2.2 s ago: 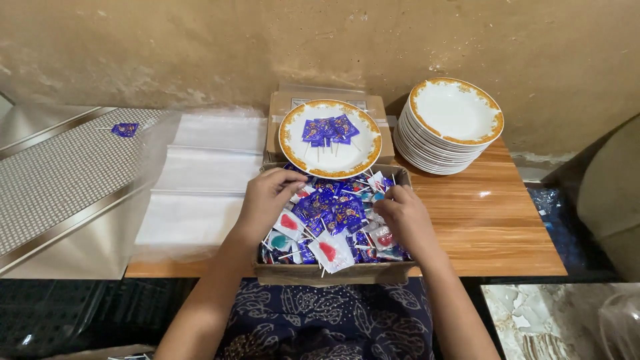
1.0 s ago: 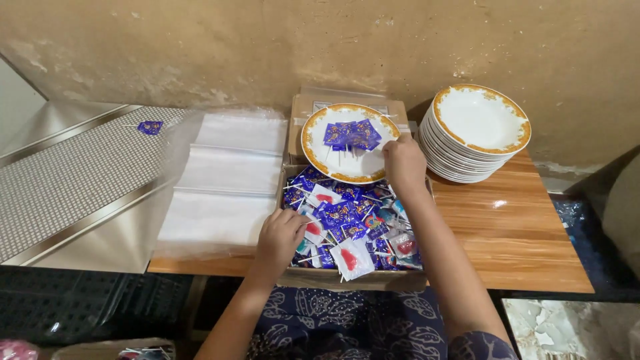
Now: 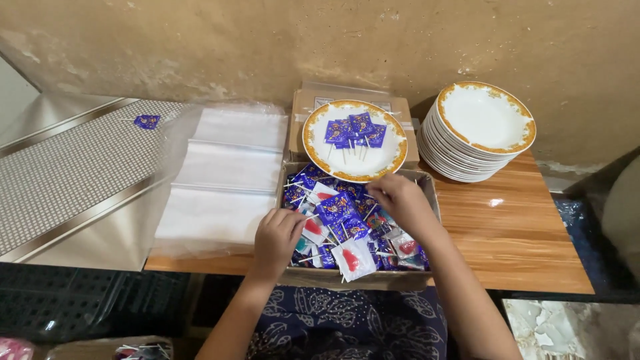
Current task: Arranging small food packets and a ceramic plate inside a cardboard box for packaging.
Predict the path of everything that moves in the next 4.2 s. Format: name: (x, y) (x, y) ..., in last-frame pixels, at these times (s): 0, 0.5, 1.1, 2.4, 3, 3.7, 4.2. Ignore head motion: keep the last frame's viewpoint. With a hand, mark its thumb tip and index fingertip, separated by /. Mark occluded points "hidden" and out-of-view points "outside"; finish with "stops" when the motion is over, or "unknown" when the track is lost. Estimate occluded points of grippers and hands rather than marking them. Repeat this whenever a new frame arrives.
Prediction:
purple wrapped lollipop: (333, 208) (324, 198) (342, 174) (326, 133) (337, 131) stops
purple wrapped lollipop: hidden hidden (359, 217) (362, 216) (361, 214) (379, 199) (384, 165)
left hand: (306, 220)/(307, 219) (299, 217)/(299, 214) (310, 193)/(310, 190) (305, 146)/(306, 150) (333, 158)/(329, 150) (309, 209)/(308, 206) (309, 215)/(314, 213)
right hand: (368, 194)/(366, 192) (348, 234)/(344, 234) (383, 226)/(377, 225) (383, 225)/(377, 222) (382, 225)/(379, 221) (403, 213)/(400, 214) (412, 170)/(412, 169)

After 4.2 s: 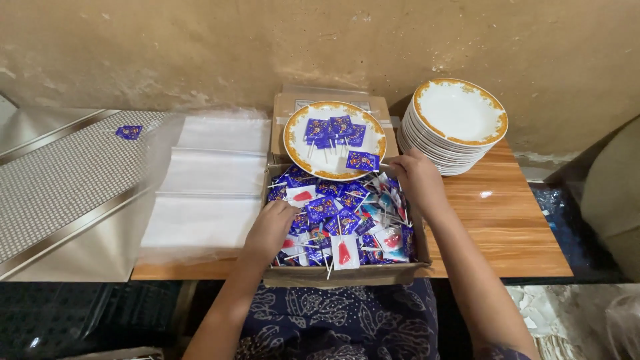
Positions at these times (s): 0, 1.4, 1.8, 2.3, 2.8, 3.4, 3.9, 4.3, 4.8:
purple wrapped lollipop: (362, 161) (340, 124) (332, 121) stops
purple wrapped lollipop: hidden hidden (333, 191) (334, 190) (362, 174) (350, 140) (349, 122) stops
purple wrapped lollipop: (320, 208) (321, 213) (322, 215) (324, 210) (318, 198) (318, 197) (315, 195) (315, 188) (318, 138)
left hand: (294, 215)/(299, 213) (295, 218)/(296, 215) (296, 216)/(297, 214) (295, 215)/(297, 213) (288, 211)/(292, 206) (288, 210)/(291, 207) (287, 210)/(290, 206) (287, 207)/(291, 203) (300, 156)/(299, 154)
right hand: (391, 165)/(390, 165) (354, 153)/(357, 154) (361, 201)/(362, 198) (369, 198)/(369, 198) (396, 185)/(397, 185) (378, 153)/(380, 153) (345, 145)/(352, 147) (349, 143)/(351, 140) (348, 142)/(349, 141)

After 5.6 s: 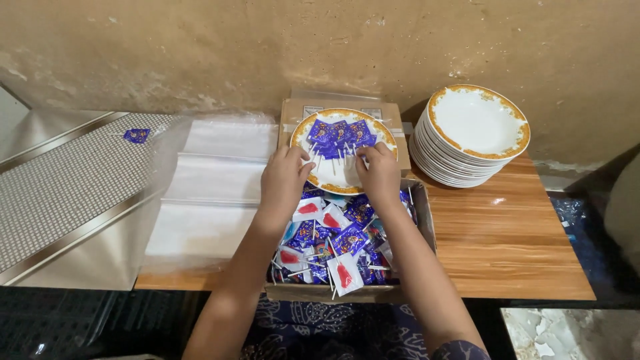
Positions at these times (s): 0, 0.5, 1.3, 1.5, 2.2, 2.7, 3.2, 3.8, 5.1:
purple wrapped lollipop: hidden hidden (351, 230) (368, 205) (370, 163) (365, 139) (360, 132) stops
purple wrapped lollipop: hidden hidden (318, 222) (318, 223) (318, 221) (320, 223) (320, 223) (333, 222) (327, 159)
left hand: (312, 163)/(305, 160) (284, 220)/(284, 216) (302, 230)/(302, 228) (300, 235)/(302, 231) (293, 240)/(293, 236) (294, 240)/(293, 239) (293, 242)/(291, 241) (306, 238)/(305, 237) (305, 169)/(302, 171)
right hand: (357, 159)/(358, 157) (343, 215)/(339, 212) (377, 231)/(376, 233) (395, 216)/(392, 216) (392, 175)/(393, 174) (385, 155)/(389, 156) (371, 149)/(373, 150) (386, 197)/(387, 197) (382, 202)/(384, 203)

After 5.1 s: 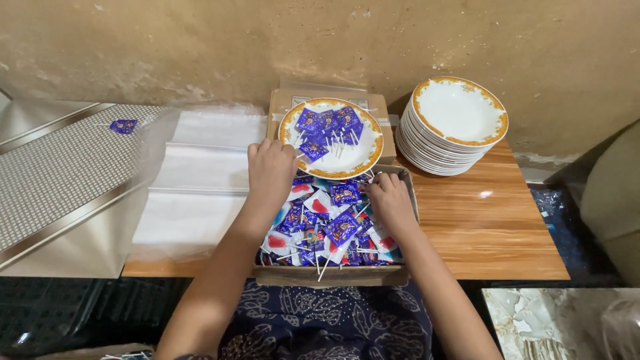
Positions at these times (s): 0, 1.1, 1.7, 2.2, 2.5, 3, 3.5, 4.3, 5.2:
purple wrapped lollipop: (314, 148) (320, 136) (312, 138) stops
purple wrapped lollipop: (345, 193) (344, 194) (347, 194) (346, 191) (353, 185) (356, 183) (358, 165) (348, 137) (349, 136)
left hand: (292, 158)/(289, 160) (321, 150)/(315, 142) (280, 206)/(276, 206) (275, 199)/(274, 196) (272, 199)/(272, 199) (280, 197)/(275, 188) (271, 217)/(270, 215) (277, 227)/(281, 223) (280, 222)/(281, 220)
right hand: (368, 191)/(370, 192) (369, 192)/(370, 192) (373, 193)/(372, 192) (372, 188)/(370, 188) (378, 185)/(376, 185) (379, 184)/(378, 184) (383, 164)/(384, 165) (363, 136)/(363, 139) (369, 220)/(366, 216)

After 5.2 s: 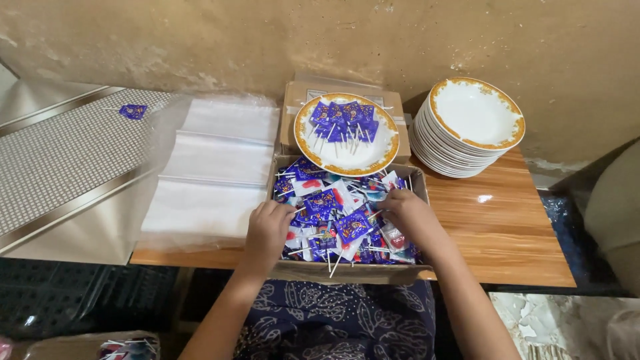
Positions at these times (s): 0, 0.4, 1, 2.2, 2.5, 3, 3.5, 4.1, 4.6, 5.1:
purple wrapped lollipop: (322, 204) (333, 170) (333, 131) (330, 129) (330, 129) (330, 129) (330, 129) hidden hidden hidden
purple wrapped lollipop: (352, 226) (345, 218) (346, 217) (350, 207) (356, 200) (363, 190) (369, 166) (363, 127) (352, 121) (355, 121)
purple wrapped lollipop: hidden hidden hidden hidden hidden (319, 197) (326, 212) stops
left hand: (295, 214)/(296, 211) (303, 179)/(302, 178) (310, 140)/(310, 139) (295, 184)/(295, 183) (285, 200)/(287, 195) (296, 202)/(301, 199) (301, 223)/(305, 217) (305, 224)/(308, 222) (304, 227)/(306, 219) (299, 225)/(307, 221)
right hand: (383, 216)/(380, 212) (377, 216)/(376, 213) (377, 213)/(377, 212) (383, 211)/(382, 209) (390, 205)/(388, 204) (397, 201)/(394, 200) (400, 183)/(399, 180) (379, 140)/(378, 138) (357, 135)/(356, 133) (384, 204)/(382, 199)

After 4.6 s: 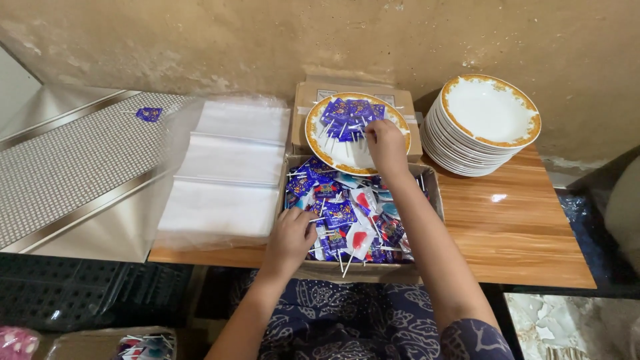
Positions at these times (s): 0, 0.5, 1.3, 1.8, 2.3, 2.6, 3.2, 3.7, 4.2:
purple wrapped lollipop: hidden (387, 229) (371, 205) (385, 164) (393, 129) (383, 122) stops
purple wrapped lollipop: (338, 213) (339, 214) (338, 213) (338, 214) (339, 214) (339, 214) (339, 213) (347, 179) (345, 137)
left hand: (315, 226)/(317, 218) (311, 224)/(319, 219) (311, 221)/(313, 219) (312, 222)/(315, 220) (312, 222)/(315, 220) (312, 223)/(315, 220) (312, 222)/(315, 220) (318, 194)/(319, 189) (321, 150)/(324, 146)
right hand: (368, 134)/(367, 132) (395, 203)/(393, 198) (392, 227)/(394, 225) (411, 177)/(414, 176) (405, 150)/(409, 152) (389, 141)/(395, 144) (392, 152)/(392, 149) (401, 169)/(402, 167) (397, 173)/(397, 170)

